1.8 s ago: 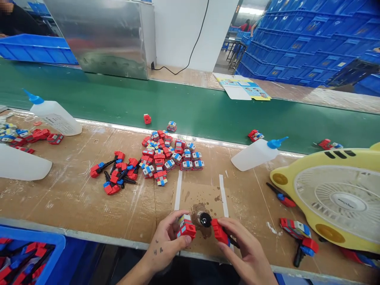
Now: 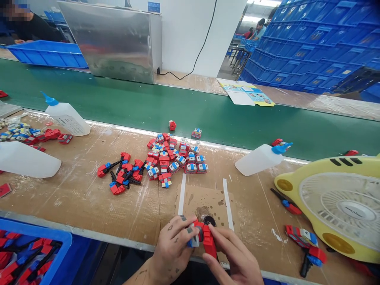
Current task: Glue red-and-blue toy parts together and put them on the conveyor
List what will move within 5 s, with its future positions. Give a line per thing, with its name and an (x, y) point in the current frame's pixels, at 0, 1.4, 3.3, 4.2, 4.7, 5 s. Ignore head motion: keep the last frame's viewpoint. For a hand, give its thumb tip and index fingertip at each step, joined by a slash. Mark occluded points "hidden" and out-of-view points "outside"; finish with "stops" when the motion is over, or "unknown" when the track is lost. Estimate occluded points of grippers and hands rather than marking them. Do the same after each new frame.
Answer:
red toy robot torso: (195, 233) (211, 124) (246, 134) stops
red-and-blue toy arm with black gun: (210, 241) (201, 124) (238, 130) stops
red toy robot torso: (197, 134) hidden hidden (253, 235) (258, 230) (259, 229)
red-and-blue toy arm with black gun: hidden hidden (109, 198) (116, 198) (223, 240) (238, 241)
left hand: (191, 236)/(200, 231) (180, 209)/(184, 199) (112, 198)/(115, 191) (113, 192)/(106, 191) (189, 234)/(193, 229) (213, 237)/(216, 240)
right hand: (207, 253)/(207, 228) (210, 124)/(213, 113) unknown

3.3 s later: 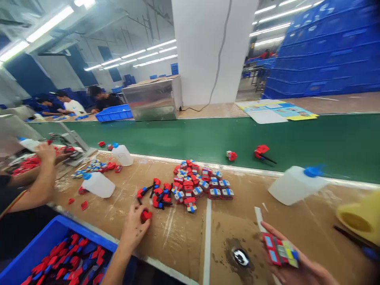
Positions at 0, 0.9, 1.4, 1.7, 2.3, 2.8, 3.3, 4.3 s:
red toy robot torso: hidden (280, 271) (283, 269) (283, 268) (265, 263) (254, 248) (228, 185) (225, 158)
red-and-blue toy arm with black gun: (145, 214) (147, 214) (230, 261) (249, 269) (250, 243) (244, 228) (226, 164) (234, 150)
red toy robot torso: (232, 156) (232, 156) (232, 156) (232, 156) (232, 156) (232, 156) (232, 156) outside
left hand: (145, 218)/(148, 212) (147, 212)/(141, 212) (211, 257)/(217, 255) (240, 268)/(245, 273) (234, 249)/(249, 244) (246, 243)/(242, 223) (244, 179)/(229, 161) (237, 152)/(234, 148)

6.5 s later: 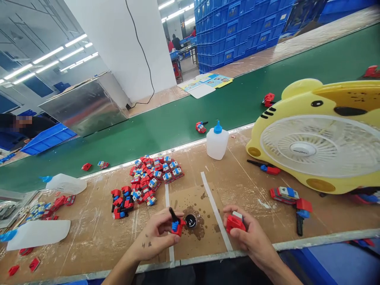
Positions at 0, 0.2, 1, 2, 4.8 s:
red toy robot torso: (235, 223) (232, 216) (241, 221) (217, 215) (192, 134)
red-and-blue toy arm with black gun: (177, 225) (184, 221) (203, 222) (204, 202) (191, 132)
red toy robot torso: (87, 167) (87, 167) (87, 167) (87, 167) (123, 156)
left hand: (181, 238)/(184, 218) (184, 234)/(187, 220) (189, 234)/(200, 221) (198, 221)/(183, 195) (125, 155)/(123, 153)
right hand: (229, 226)/(225, 211) (236, 217)/(226, 203) (246, 234)/(230, 211) (199, 227)/(199, 205) unknown

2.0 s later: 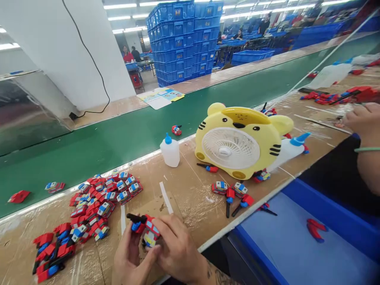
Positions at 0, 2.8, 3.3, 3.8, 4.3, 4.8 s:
red toy robot torso: (151, 234) (115, 157) stops
red-and-blue toy arm with black gun: (139, 224) (115, 153) stops
red toy robot torso with gun arm: (224, 191) (224, 191) (224, 191) (199, 199) (143, 256) (153, 270)
red toy robot torso: (19, 196) (54, 183) (48, 199) (37, 229) hidden hidden
left hand: (150, 241)/(136, 216) (61, 181)/(58, 178) unknown

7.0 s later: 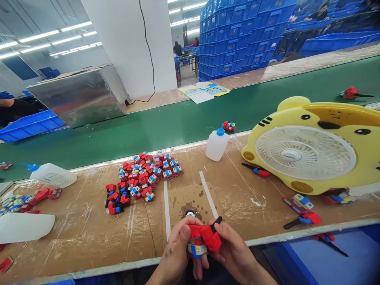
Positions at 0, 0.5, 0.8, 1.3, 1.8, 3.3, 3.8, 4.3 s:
red toy robot torso with gun arm: (202, 239) (209, 242) (209, 242) (205, 237) (204, 237) hidden (196, 130) (196, 130)
red toy robot torso: (300, 203) (300, 203) (300, 203) (300, 203) (300, 203) (299, 201) (269, 213) (214, 227)
red-and-blue toy arm with black gun: (308, 219) (308, 219) (308, 219) (308, 219) (308, 219) (308, 216) (292, 224) (225, 216)
left hand: (188, 224)/(203, 229) (191, 234)/(209, 225) (192, 235)/(209, 224) (221, 282)/(205, 220) (219, 267)/(204, 225) unknown
right hand: (215, 222)/(213, 235) (215, 220)/(210, 245) (215, 221)/(209, 244) (217, 220)/(209, 238) (216, 220)/(211, 232) (305, 208)/(311, 205) (290, 224)/(290, 210) (246, 252)/(244, 215)

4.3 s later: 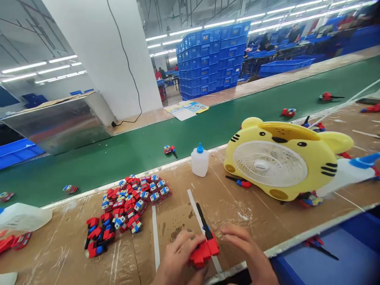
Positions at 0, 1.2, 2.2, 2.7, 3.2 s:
red toy robot torso: (200, 254) outside outside outside (158, 274)
red-and-blue toy arm with black gun: (210, 240) outside (266, 265) (186, 284) (181, 284)
left hand: (201, 271)/(204, 236) outside outside outside/(177, 269) outside/(173, 251)
right hand: (232, 280)/(226, 235) (192, 281)/outside (253, 244)/(248, 257) (194, 271)/(194, 275) outside/(193, 262)

